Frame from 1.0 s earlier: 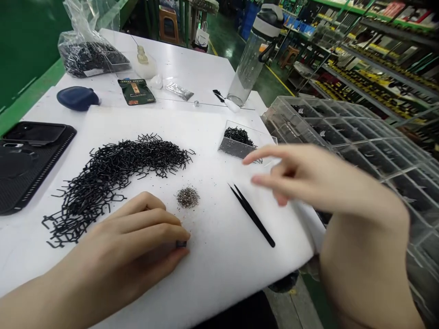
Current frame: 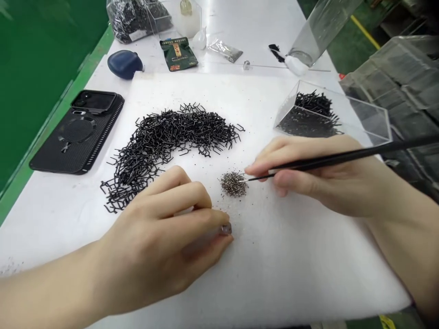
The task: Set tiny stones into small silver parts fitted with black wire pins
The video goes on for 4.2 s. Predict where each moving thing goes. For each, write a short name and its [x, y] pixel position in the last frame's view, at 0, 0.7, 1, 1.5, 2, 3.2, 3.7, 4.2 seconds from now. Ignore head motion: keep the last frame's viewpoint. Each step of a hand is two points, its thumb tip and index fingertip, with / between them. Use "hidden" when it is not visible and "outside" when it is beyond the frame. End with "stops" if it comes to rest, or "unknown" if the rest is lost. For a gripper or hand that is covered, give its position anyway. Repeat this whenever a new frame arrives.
black tweezers: [353, 155] [319, 166] [318, 164] [309, 182] [304, 190] [297, 192] [295, 182] [296, 184]
left hand: [220, 221]/[226, 229] [218, 222]/[214, 235] [217, 220]/[218, 232] [222, 220]/[226, 224] [221, 216]/[219, 229] [222, 222]/[221, 228] stops
right hand: [258, 181]/[249, 179] [250, 194]/[250, 192] [247, 192]/[247, 188] [242, 219]/[245, 220] [240, 229]/[240, 229] [246, 237]/[233, 230] [244, 218]/[240, 218] [236, 217]/[233, 218]

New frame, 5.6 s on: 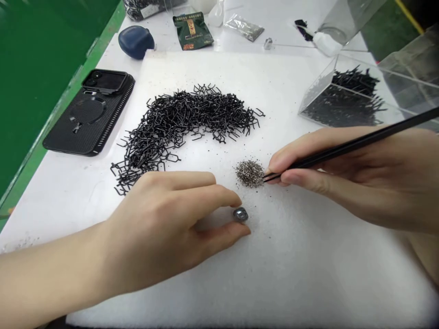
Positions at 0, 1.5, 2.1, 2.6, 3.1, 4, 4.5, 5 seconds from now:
black tweezers: [353, 145] [328, 180] [327, 178] [332, 171] [332, 175] [327, 188] [336, 207] [344, 227]
left hand: [236, 215]/[237, 211] [236, 209]/[232, 213] [238, 210]/[232, 213] [236, 208]/[235, 213] [235, 209]/[234, 214] [238, 212]/[230, 217] [228, 209]/[234, 212] [233, 217]/[231, 213]
right hand: [270, 177]/[272, 179] [266, 215]/[259, 212] [268, 214]/[260, 213] [266, 210]/[265, 210] [269, 215]/[264, 213] [268, 215]/[262, 216] unknown

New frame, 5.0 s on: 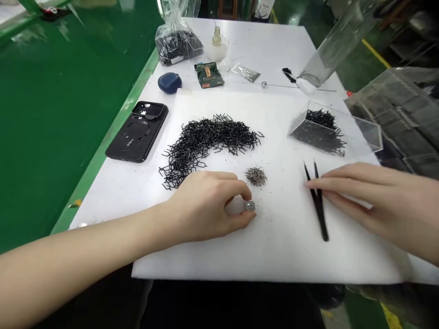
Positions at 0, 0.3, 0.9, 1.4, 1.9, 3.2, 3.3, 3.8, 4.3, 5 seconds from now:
small square silver part: [250, 206] [253, 203] [253, 208] [251, 195] [244, 167] [246, 149] stops
black wire pin: hidden hidden hidden hidden hidden [261, 145] [262, 144] [267, 150] [261, 156] [259, 158]
left hand: [245, 209]/[243, 206] [249, 210]/[248, 205] [250, 212]/[249, 210] [248, 199]/[248, 198] [252, 179]/[256, 164] [267, 161]/[251, 148] [268, 164]/[251, 147] [260, 159]/[248, 146] [272, 155]/[251, 148] [271, 161]/[250, 149]

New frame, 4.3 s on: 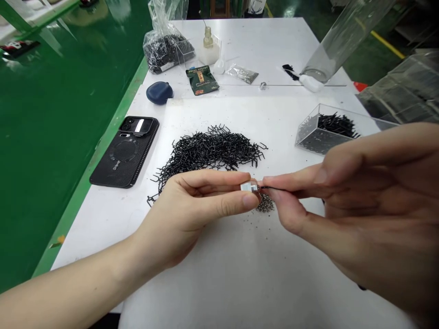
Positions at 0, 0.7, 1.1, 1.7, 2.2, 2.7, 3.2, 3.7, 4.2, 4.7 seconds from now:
small square silver part: [249, 186] [248, 188] [251, 194] [250, 199] [251, 200] [247, 192] [259, 221] [270, 250] stops
black wire pin: [268, 187] [265, 190] [267, 196] [267, 201] [268, 198] [291, 168] [290, 161] [283, 166] stops
left hand: [284, 198]/[254, 181] [283, 204]/[252, 182] [295, 151]/[260, 150] [281, 219]/[251, 191] [284, 229]/[248, 193] [282, 204]/[258, 177] [266, 254]/[269, 262] [258, 241]/[318, 181] [252, 238]/[317, 181] [239, 228]/[311, 177]
right hand: [269, 192]/[318, 186] [273, 191]/[317, 198] [270, 196]/[314, 209] [265, 204]/[316, 213] [267, 200]/[313, 204] [283, 174]/[345, 163] [285, 167]/[332, 151] [273, 176]/[323, 151] [272, 180]/[329, 152] [271, 175]/[329, 150]

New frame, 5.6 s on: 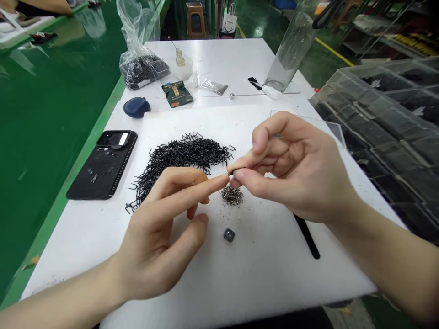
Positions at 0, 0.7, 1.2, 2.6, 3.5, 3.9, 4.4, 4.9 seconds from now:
black tweezers: [301, 223] [301, 223] [301, 223] [315, 227] [284, 167] [274, 173] [275, 175] [270, 188]
small square silver part: [229, 235] [229, 235] [229, 235] [232, 234] [230, 231] [231, 233] [231, 233] [234, 226]
black wire pin: [235, 171] [229, 176] [215, 193] hidden hidden hidden hidden hidden
left hand: [196, 211]/[247, 181] [210, 201]/[227, 178] [215, 198]/[222, 196] [229, 230]/[235, 233] [227, 225]/[232, 234] [226, 227]/[223, 242] [227, 226]/[226, 239] [232, 224]/[234, 226]
right hand: [227, 180]/[264, 158] [219, 185]/[248, 161] [204, 212]/[234, 180] [277, 192]/[271, 183] [242, 193]/[241, 192] [241, 198]/[243, 189] [241, 197]/[244, 190] [245, 219]/[240, 215]

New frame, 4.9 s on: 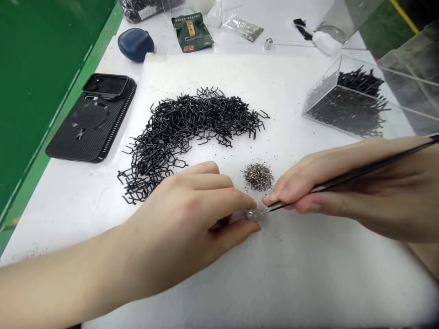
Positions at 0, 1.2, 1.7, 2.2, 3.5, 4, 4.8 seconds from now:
black tweezers: [357, 173] [346, 179] [343, 179] [344, 179] [348, 177] [373, 141] [365, 166]
right hand: [277, 211]/[284, 208] [274, 216]/[277, 215] [273, 216]/[277, 215] [275, 216]/[277, 218] [280, 210]/[283, 210] [273, 178]/[280, 177] [277, 204]/[285, 201]

